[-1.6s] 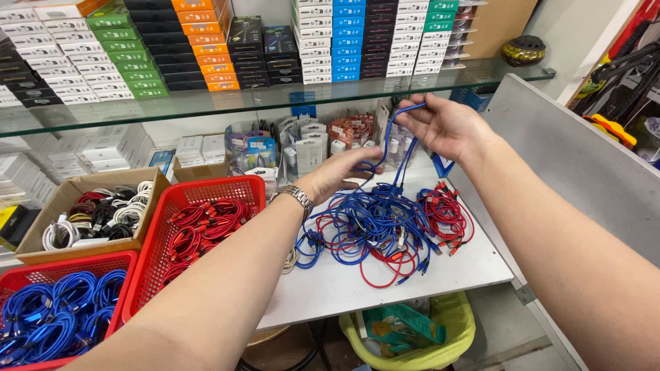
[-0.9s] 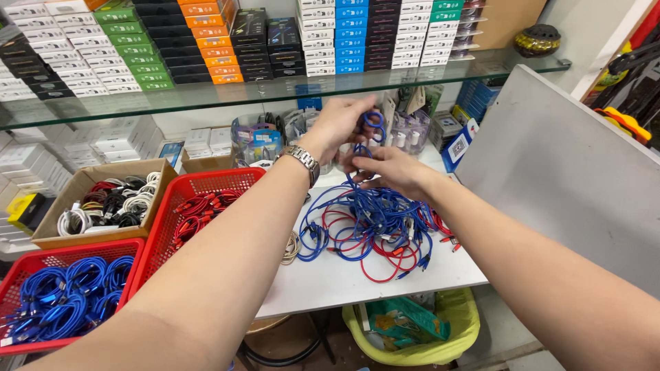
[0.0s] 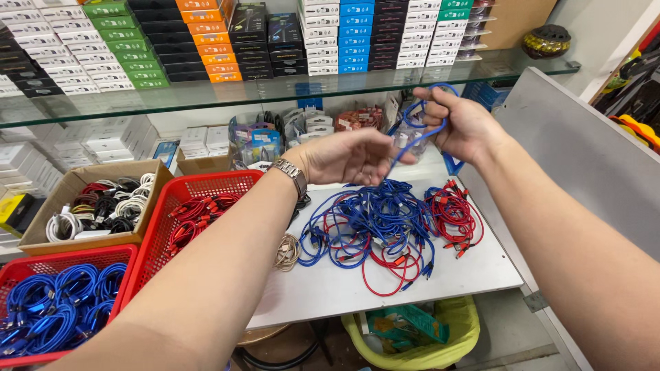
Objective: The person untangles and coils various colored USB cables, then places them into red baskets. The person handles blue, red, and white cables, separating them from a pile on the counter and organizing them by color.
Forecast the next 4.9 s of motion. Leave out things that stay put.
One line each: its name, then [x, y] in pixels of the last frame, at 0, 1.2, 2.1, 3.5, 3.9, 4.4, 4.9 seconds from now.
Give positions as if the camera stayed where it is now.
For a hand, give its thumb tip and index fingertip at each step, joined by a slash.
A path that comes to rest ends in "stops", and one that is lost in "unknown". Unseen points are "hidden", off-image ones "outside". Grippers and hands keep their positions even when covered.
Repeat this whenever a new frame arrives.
blue USB cable: [421, 122] [444, 172] [459, 174] [448, 192] [453, 194] [451, 180] [464, 156]
left hand: [379, 137]/[391, 158] [430, 151]/[435, 162] [424, 158]/[424, 167] [426, 159]/[421, 169] [434, 182]/[430, 190] [441, 155]/[441, 164] [416, 158]/[422, 176]
right hand: [431, 88]/[413, 94] [506, 184]/[498, 191] [521, 213]/[507, 235] [486, 257]/[486, 267] [487, 196]/[473, 203] [473, 225]/[470, 204] [557, 162]/[540, 171]

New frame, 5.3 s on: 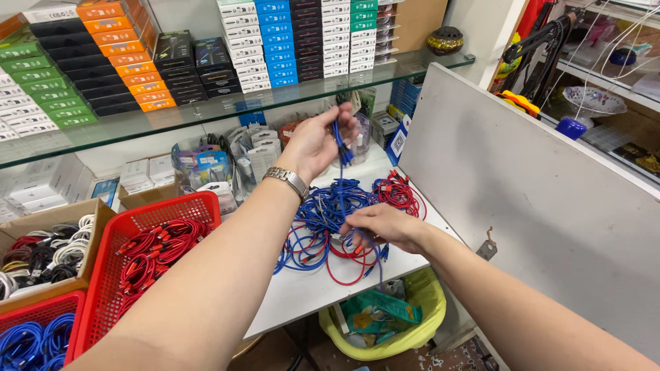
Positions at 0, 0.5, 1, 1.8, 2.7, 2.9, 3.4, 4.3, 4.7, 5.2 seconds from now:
blue USB cable: [341, 160] [372, 150] [335, 159] [379, 162] [381, 154] [371, 141] [382, 172] [388, 158] [360, 162] [383, 150]
left hand: [335, 107]/[350, 108] [362, 144]/[375, 151] [325, 129]/[338, 132] [371, 139]/[387, 148] [365, 134]/[380, 147] [357, 111]/[372, 114] [379, 159]/[382, 176] [375, 127]/[384, 135] [373, 164]/[367, 170] [371, 122]/[383, 132]
right hand: [351, 219]/[346, 234] [395, 127]/[388, 144] [382, 233]/[387, 236] [406, 144]/[401, 151] [411, 154]/[409, 160] [377, 194]/[364, 204] [418, 161]/[413, 165] [418, 174]/[406, 179] [377, 203]/[365, 203] [404, 188]/[395, 190]

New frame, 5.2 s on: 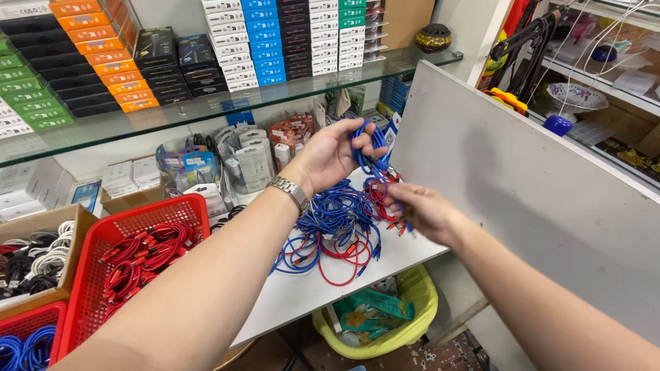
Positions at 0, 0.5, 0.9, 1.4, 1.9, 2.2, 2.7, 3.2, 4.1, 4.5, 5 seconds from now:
blue USB cable: [371, 150] [356, 165] [369, 182] [371, 177] [373, 172] [370, 167] [355, 184] [282, 206] [16, 308] outside [1, 340]
left hand: [358, 122]/[370, 131] [355, 149]/[357, 165] [377, 156]/[372, 169] [361, 168]/[363, 169] [369, 165]/[372, 172] [361, 161]/[359, 164] [346, 174]/[348, 179] [266, 207]/[270, 198] [7, 301]/[15, 294] outside outside
right hand: [393, 188]/[384, 190] [394, 152]/[375, 157] [400, 157]/[388, 166] [397, 174]/[395, 170] [377, 175]/[382, 162] [396, 164]/[378, 156] [373, 178]/[360, 174] [301, 202]/[296, 197] [33, 304]/[47, 275] outside [13, 330]/[17, 310]

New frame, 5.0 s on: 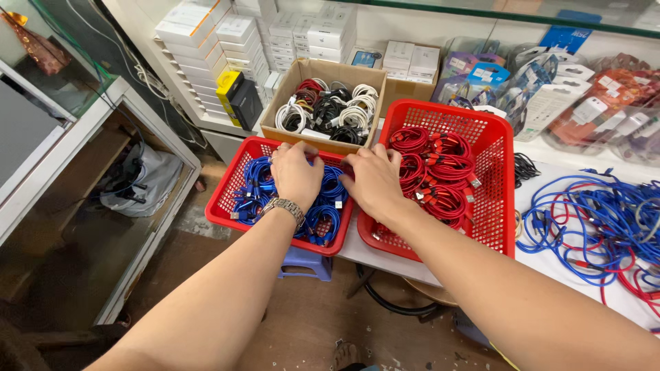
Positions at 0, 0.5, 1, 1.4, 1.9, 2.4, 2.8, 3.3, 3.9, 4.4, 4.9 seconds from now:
left hand: [318, 159]/[314, 153] [465, 132]/[466, 131] outside outside [646, 202]/[637, 200] outside outside outside outside outside outside
right hand: [340, 180]/[344, 164] [472, 154]/[472, 146] outside outside outside outside outside outside outside outside outside

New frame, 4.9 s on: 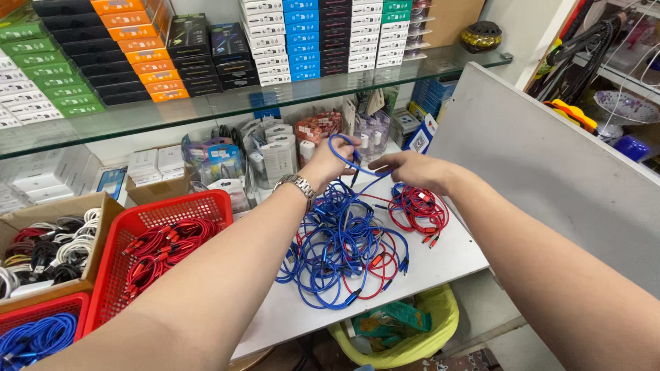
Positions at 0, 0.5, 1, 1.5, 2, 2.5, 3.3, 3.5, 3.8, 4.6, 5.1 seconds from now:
blue USB cable: [349, 160] [382, 147] [369, 164] [431, 177] [423, 189] [405, 226] [400, 178] [371, 164] [366, 152] [437, 175] [475, 202]
left hand: [353, 146]/[359, 144] [335, 147]/[342, 129] [355, 160]/[361, 135] [314, 173]/[319, 166] [307, 242]/[307, 255] [319, 214]/[315, 204] [361, 151]/[370, 162] [365, 126]/[380, 136] [306, 117]/[313, 118] [407, 152]/[412, 161] [458, 175]/[458, 183]
right hand: [395, 180]/[375, 169] [463, 133]/[464, 103] [385, 159]/[403, 170] [434, 128]/[427, 132] [415, 152]/[409, 155] [392, 233]/[397, 214] [428, 186]/[429, 189] [367, 194]/[365, 189] [342, 150]/[338, 163] [455, 140]/[431, 158] [497, 181]/[481, 199]

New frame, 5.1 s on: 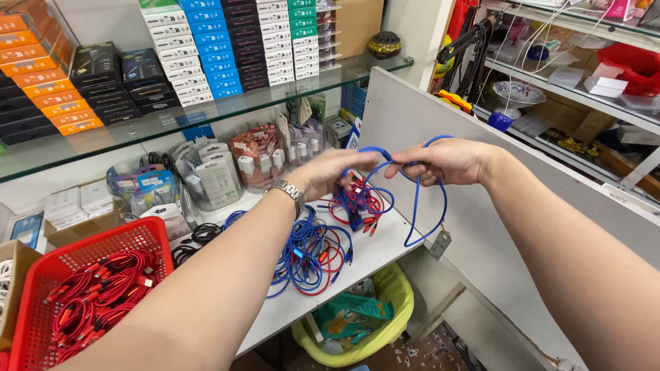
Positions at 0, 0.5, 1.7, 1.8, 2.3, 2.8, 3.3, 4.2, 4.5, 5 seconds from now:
blue USB cable: [387, 180] [358, 165] [327, 178] [324, 176] [359, 153] [337, 160] [343, 152] [364, 159] [359, 178] [354, 150]
left hand: [367, 159]/[370, 167] [323, 125]/[337, 135] [323, 131]/[335, 133] [335, 153]/[340, 160] [338, 120]/[354, 130] [330, 141]/[344, 168] [344, 115]/[358, 122] [362, 146]/[355, 151] [367, 147]/[369, 166] [361, 140]/[362, 146]
right hand: [395, 158]/[389, 176] [419, 221]/[417, 221] [333, 214]/[326, 231] [356, 199]/[348, 213] [389, 156]/[385, 162] [383, 135]/[374, 147] [352, 191]/[339, 207] [385, 161]/[374, 175] [404, 163]/[397, 177] [355, 194]/[347, 196]

